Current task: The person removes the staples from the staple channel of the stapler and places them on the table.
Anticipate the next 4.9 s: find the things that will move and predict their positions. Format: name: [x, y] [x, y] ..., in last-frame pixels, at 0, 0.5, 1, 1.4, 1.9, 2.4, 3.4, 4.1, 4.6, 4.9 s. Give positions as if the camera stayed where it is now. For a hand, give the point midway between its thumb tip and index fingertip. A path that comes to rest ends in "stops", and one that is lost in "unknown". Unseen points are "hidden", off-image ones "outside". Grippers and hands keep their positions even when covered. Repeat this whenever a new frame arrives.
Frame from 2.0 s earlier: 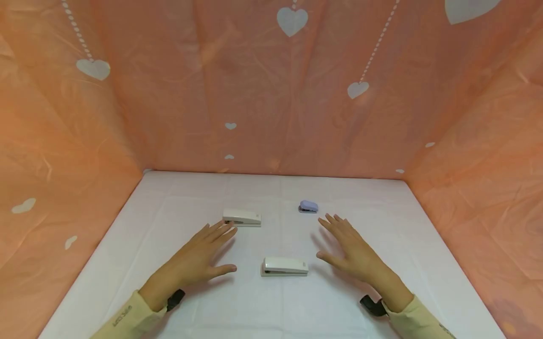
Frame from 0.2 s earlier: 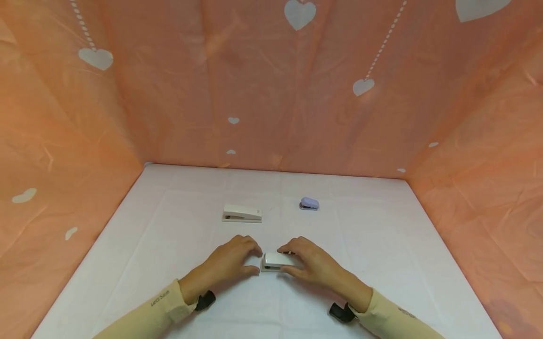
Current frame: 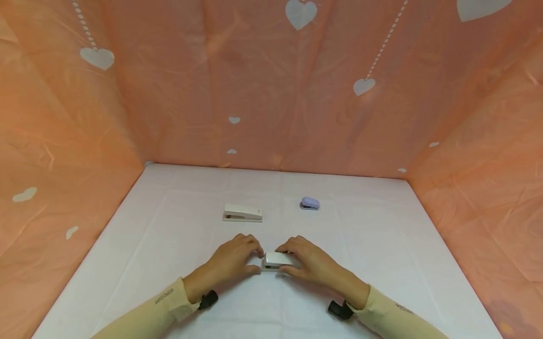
white stapler: [282, 261] [283, 260] [283, 260] [284, 260] [286, 259] [290, 261] [301, 261] [305, 261] [304, 260] [298, 261]
right hand: [274, 262] [272, 264] [272, 263] [274, 261] [283, 254] [297, 252] [325, 254] [329, 261] [316, 251] [296, 259]

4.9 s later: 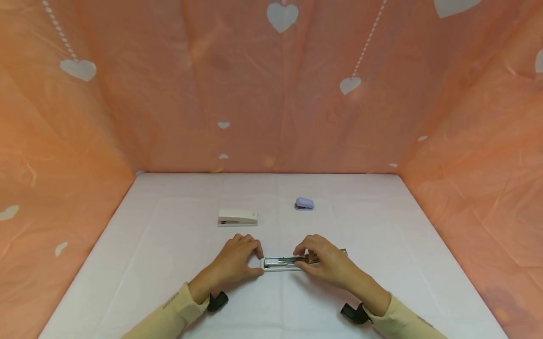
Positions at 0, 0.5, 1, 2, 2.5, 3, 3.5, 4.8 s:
white stapler: [294, 263] [292, 262] [293, 261] [274, 269] [273, 270] [274, 269] [278, 268] hidden
strip of staples: [271, 261] [271, 261] [271, 261] [272, 261] [273, 261] [275, 261] [282, 259] [289, 284]
right hand: [292, 261] [279, 268] [278, 268] [275, 263] [273, 261] [276, 263] [284, 261] [290, 285]

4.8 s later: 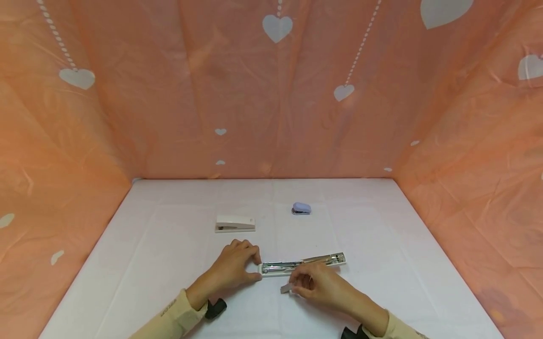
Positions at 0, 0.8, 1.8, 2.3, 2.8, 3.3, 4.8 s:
white stapler: hidden [303, 265] [292, 270] stops
right hand: [288, 290] [292, 292] [291, 285] [284, 258] [267, 230] [251, 218] [224, 223]

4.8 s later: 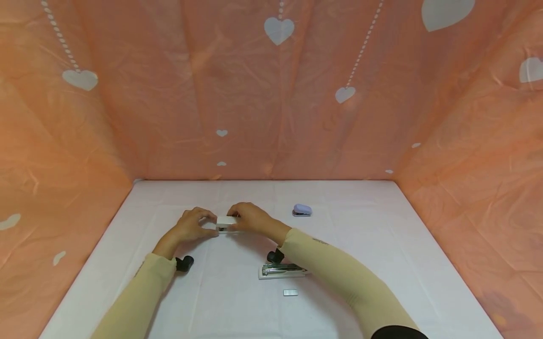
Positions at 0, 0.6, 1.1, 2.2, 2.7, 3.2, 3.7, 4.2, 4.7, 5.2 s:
white stapler: [231, 223] [230, 224] [230, 223] [239, 224] [241, 225] [248, 225] [252, 225] [253, 224] [253, 225] [240, 227]
right hand: [225, 224] [224, 225] [224, 224] [238, 216] [249, 215] [263, 215] [272, 219] [276, 224] [263, 217] [243, 224]

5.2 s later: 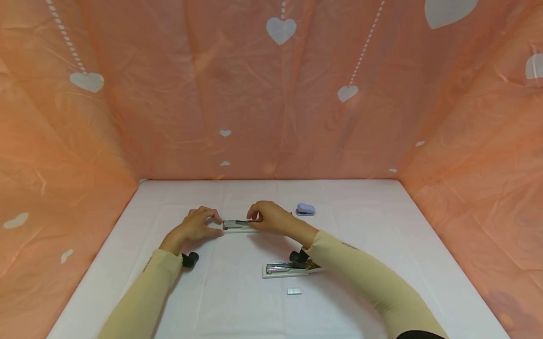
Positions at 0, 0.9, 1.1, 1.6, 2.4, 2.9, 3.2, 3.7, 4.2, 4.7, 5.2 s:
strip of staples: [230, 223] [230, 223] [230, 223] [230, 223] [228, 222] [229, 223] [229, 223] [230, 221] [236, 224] [241, 232] [242, 236]
right hand: [246, 223] [234, 229] [233, 228] [232, 223] [229, 222] [228, 221] [228, 222] [231, 220] [237, 225] [242, 231] [242, 235]

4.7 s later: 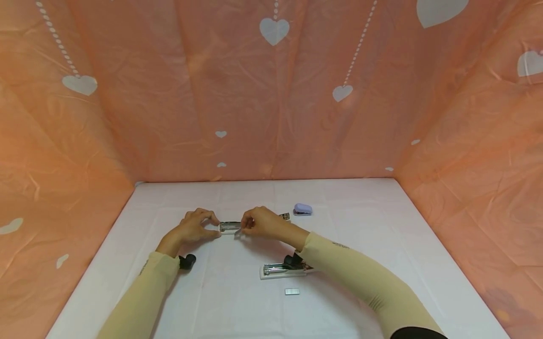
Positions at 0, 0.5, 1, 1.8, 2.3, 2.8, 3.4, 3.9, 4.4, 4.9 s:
white stapler: [234, 227] [234, 227] [235, 227] [236, 226] [237, 227] [257, 224] stops
small purple stapler: [303, 209] [303, 209] [303, 209] [303, 209] [303, 209] [303, 209] [303, 209] [303, 209] [301, 208] [289, 206]
left hand: [215, 232] [215, 232] [215, 233] [215, 233] [215, 232] [217, 225] [244, 203] [265, 202] [272, 203] [275, 207]
right hand: [239, 233] [239, 237] [240, 240] [242, 241] [246, 235] [264, 215] [290, 203] [296, 204] [296, 209] [286, 207]

